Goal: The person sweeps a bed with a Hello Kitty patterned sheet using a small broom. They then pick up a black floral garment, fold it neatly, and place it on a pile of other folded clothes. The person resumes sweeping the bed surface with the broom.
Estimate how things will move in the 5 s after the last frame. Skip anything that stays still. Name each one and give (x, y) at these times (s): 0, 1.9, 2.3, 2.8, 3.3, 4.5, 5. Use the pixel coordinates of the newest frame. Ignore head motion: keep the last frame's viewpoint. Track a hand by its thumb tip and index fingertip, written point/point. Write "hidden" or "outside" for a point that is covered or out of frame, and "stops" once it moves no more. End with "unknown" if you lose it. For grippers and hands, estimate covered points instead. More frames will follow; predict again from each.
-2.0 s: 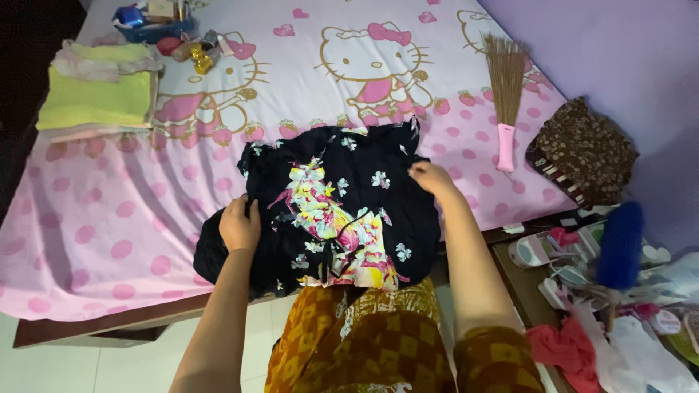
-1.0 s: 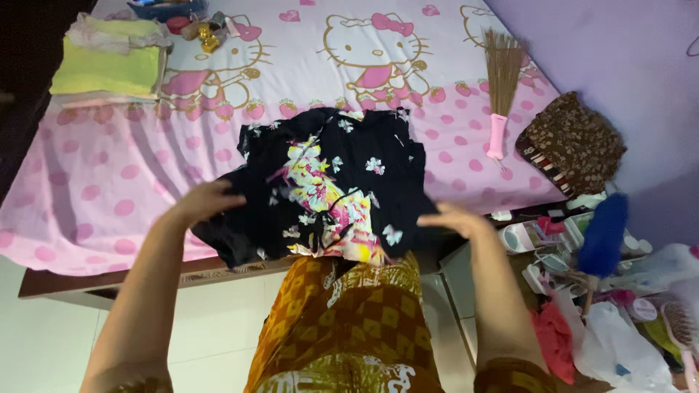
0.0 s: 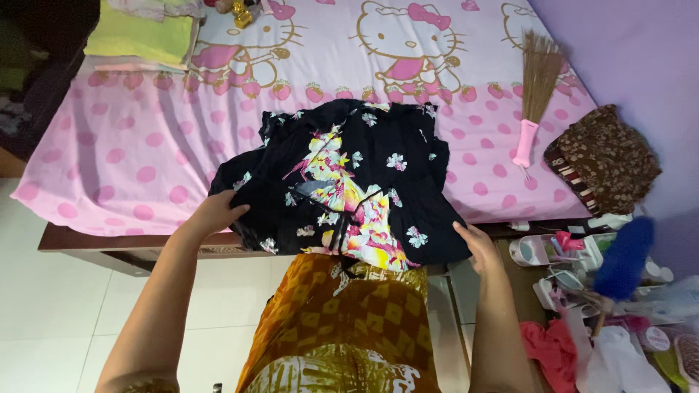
black floral garment: (344, 186) (380, 98) (362, 38) (332, 128) (326, 155) (340, 191) (337, 22)
left hand: (249, 210)/(237, 203) outside outside (204, 148)/(197, 132) (200, 194)/(202, 172) outside unknown
right hand: (455, 224)/(455, 223) outside outside (471, 165)/(463, 159) (463, 206)/(455, 202) (625, 31)/(626, 15) outside

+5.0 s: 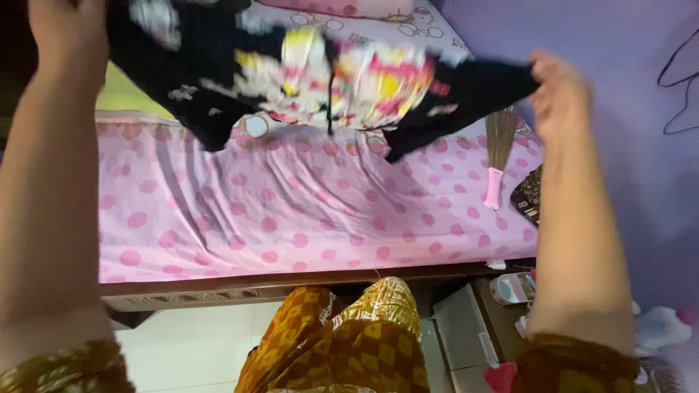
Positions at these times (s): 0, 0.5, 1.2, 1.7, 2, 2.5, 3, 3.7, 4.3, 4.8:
black floral garment: (322, 82) (299, 193) (297, 187) (301, 192) (302, 189) (300, 190) (299, 192) (298, 195) (301, 190) (304, 192)
right hand: (538, 67)/(535, 58) (429, 237)/(424, 233) (382, 209)/(387, 194) (384, 204)/(394, 189) (391, 200)/(401, 187) (392, 200)/(399, 187) (387, 199)/(398, 186) (388, 198)/(398, 186) (391, 202)/(402, 190) (392, 204)/(403, 192)

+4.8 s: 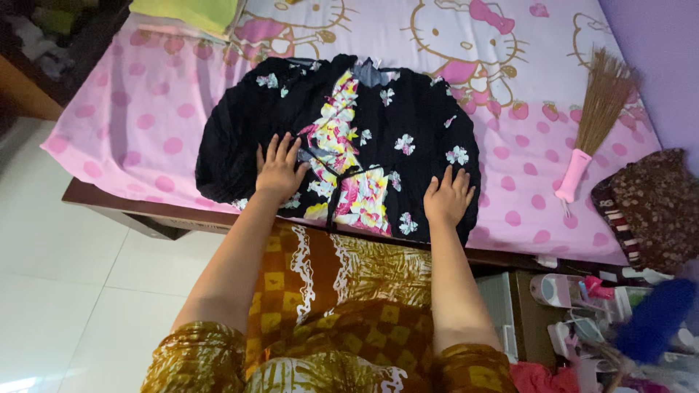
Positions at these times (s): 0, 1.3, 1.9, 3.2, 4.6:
black floral garment: (341, 145) (344, 144) (343, 143) (340, 150) (384, 150)
left hand: (310, 166)/(298, 137) (320, 174)/(300, 135) (393, 133)/(381, 91) (421, 92)/(416, 82) outside
right hand: (435, 178)/(451, 166) (434, 178)/(452, 166) (435, 178)/(454, 166) (428, 180)/(448, 166) (518, 190)/(519, 170)

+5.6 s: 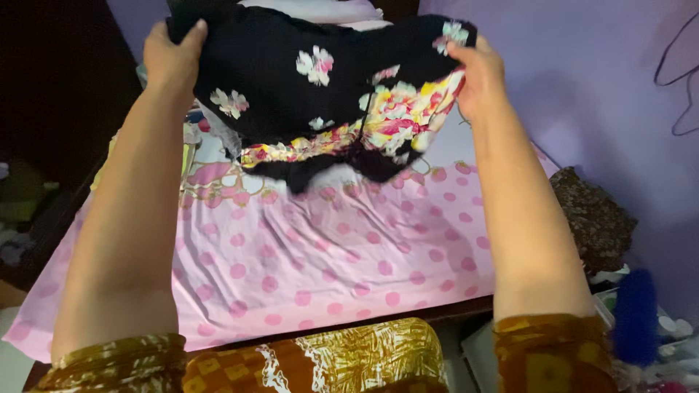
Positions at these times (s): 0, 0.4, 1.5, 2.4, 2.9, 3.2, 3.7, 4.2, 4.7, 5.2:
black floral garment: (322, 93) (325, 208) (321, 226) (323, 223) (323, 225) (321, 222) (321, 222) (319, 229) (318, 244) (316, 250)
left hand: (204, 32)/(188, 28) (253, 231)/(239, 232) (285, 264)/(276, 233) (294, 228)/(286, 201) (303, 187)/(275, 173) (302, 179)/(278, 167) (297, 180)/(289, 170) (266, 201)/(265, 187) (275, 267)/(278, 244) (268, 235)/(256, 226)
right hand: (448, 52)/(448, 37) (403, 241)/(404, 237) (376, 254)/(380, 233) (372, 221)/(378, 201) (368, 194)/(374, 180) (377, 176)/(389, 163) (384, 169)/(392, 163) (412, 206)/(410, 190) (404, 254)/(400, 238) (401, 227)/(407, 226)

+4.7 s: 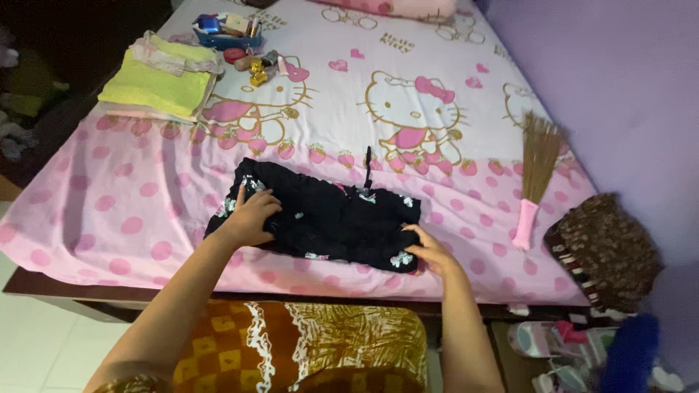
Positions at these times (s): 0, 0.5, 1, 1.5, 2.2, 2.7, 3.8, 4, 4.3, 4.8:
black floral garment: (319, 218) (314, 224) (312, 223) (317, 215) (318, 217) (317, 219) (323, 225) (293, 227) (293, 225) (297, 220)
left hand: (268, 233)/(277, 210) (268, 197)/(255, 185) (289, 193)/(276, 162) (264, 161)/(255, 151) (298, 191)/(292, 170) (313, 192)/(308, 168) (320, 206)/(307, 191) (245, 189)/(224, 170) (278, 196)/(267, 171) (289, 204)/(273, 182)
right hand: (406, 248)/(405, 231) (408, 218)/(414, 218) (384, 206)/(395, 188) (383, 209)/(393, 196) (386, 211)/(395, 199) (409, 212)/(426, 217) (368, 177)/(369, 169) (291, 189)/(296, 180) (316, 195)/(323, 179) (315, 215)/(330, 195)

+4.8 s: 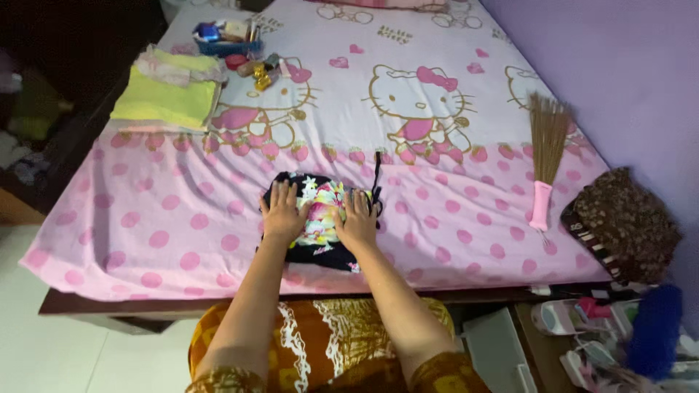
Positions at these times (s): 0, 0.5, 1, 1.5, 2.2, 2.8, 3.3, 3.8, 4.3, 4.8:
black floral garment: (321, 221) (320, 222) (321, 218) (520, 230) outside (654, 204) (655, 217) stops
small broom with pink handle: (545, 162) (545, 162) (545, 162) (545, 162) (545, 162) (545, 162) (544, 161) (455, 119) (294, 232) (477, 156)
left hand: (310, 205)/(292, 186) (309, 205)/(290, 186) (301, 203)/(289, 186) (356, 215)/(348, 196) (400, 229)/(393, 202) (400, 230)/(393, 204) (401, 236)/(393, 209) (279, 197)/(253, 181) (214, 215)/(191, 197) (217, 218)/(192, 201)
right hand: (336, 215)/(348, 193) (380, 210)/(376, 217) (339, 206)/(333, 207) (519, 244)/(512, 233) (618, 232)/(631, 209) (575, 207)/(597, 194) (527, 197)/(540, 183) (451, 176)/(466, 156) (375, 287)/(364, 255) (487, 197)/(483, 199)

